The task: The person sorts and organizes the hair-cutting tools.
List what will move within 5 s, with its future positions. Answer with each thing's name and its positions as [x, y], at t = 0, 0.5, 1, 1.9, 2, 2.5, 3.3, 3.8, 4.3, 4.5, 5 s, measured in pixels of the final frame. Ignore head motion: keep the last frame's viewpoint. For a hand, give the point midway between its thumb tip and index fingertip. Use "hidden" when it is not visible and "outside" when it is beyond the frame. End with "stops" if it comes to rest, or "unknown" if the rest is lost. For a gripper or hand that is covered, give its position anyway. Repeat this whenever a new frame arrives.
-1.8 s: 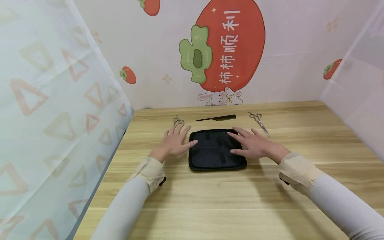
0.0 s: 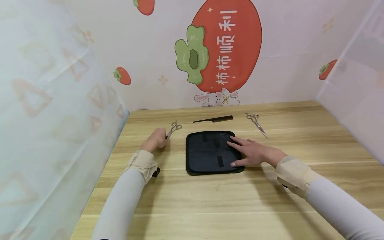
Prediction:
silver thinning scissors: [171, 131] [171, 134] [174, 138] [174, 139] [175, 139] [187, 136] [209, 145] [212, 144] [218, 138] [225, 134] [229, 133]
left hand: [162, 140] [162, 144] [163, 147] [165, 148] [165, 149] [176, 144] [198, 150] [201, 149] [203, 141] [197, 139] [188, 150]

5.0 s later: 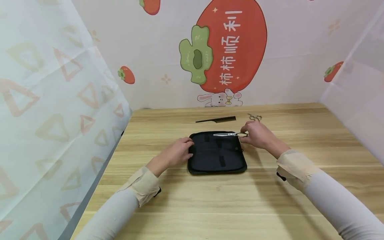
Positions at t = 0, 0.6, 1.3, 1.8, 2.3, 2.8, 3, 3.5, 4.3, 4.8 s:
silver thinning scissors: [232, 134] [226, 136] [221, 136] [218, 136] [217, 136] [216, 137] [214, 137] [212, 136] stops
right hand: [238, 137] [232, 137] [225, 138] [223, 139] [224, 139] [222, 139] [221, 139] [221, 142] [219, 140] [230, 132]

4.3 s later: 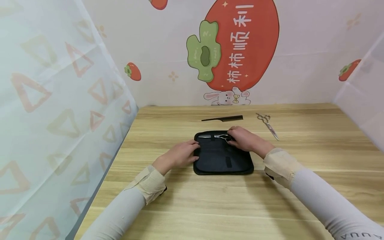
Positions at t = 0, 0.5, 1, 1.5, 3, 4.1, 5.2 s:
silver pointed hair scissors: [268, 125] [268, 125] [268, 125] [269, 126] [261, 132] [231, 144] [221, 153]
right hand: [226, 140] [237, 132] [258, 127] [270, 132] [269, 141] [243, 150] [232, 156]

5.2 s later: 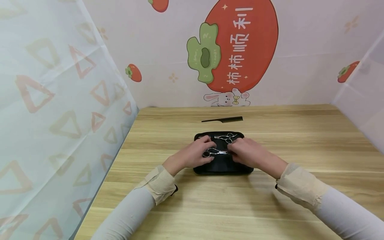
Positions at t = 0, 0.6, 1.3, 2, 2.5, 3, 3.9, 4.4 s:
silver pointed hair scissors: [221, 153] [217, 153] [211, 148] [205, 146] [205, 146] [209, 145] [217, 145] [220, 145]
left hand: [212, 154] [212, 155] [205, 151] [199, 148] [200, 148] [204, 147] [207, 146] [209, 146]
right hand: [232, 156] [228, 156] [237, 149] [238, 150] unknown

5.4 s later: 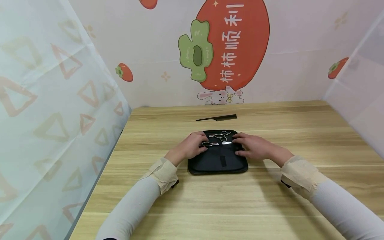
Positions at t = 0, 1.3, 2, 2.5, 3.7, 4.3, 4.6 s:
black tail comb: [217, 118] [217, 118] [217, 118] [217, 118] [218, 119] [219, 127] [218, 125]
left hand: [206, 146] [208, 145] [211, 145] [211, 145] [199, 124] [198, 127] [199, 128]

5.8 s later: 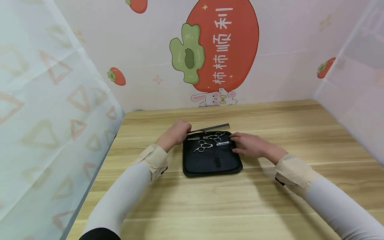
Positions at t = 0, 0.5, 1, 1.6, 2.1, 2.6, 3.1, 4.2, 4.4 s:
black tail comb: [206, 129] [209, 137] [214, 146] [224, 147] [239, 153] [247, 157] [242, 157] [228, 159] [228, 159]
left hand: [184, 133] [187, 140] [192, 148] [195, 147] [191, 149] [191, 150] unknown
right hand: [229, 145] [232, 139] [225, 149] [236, 151] [251, 155] [260, 159] [254, 158] [245, 161] [247, 161]

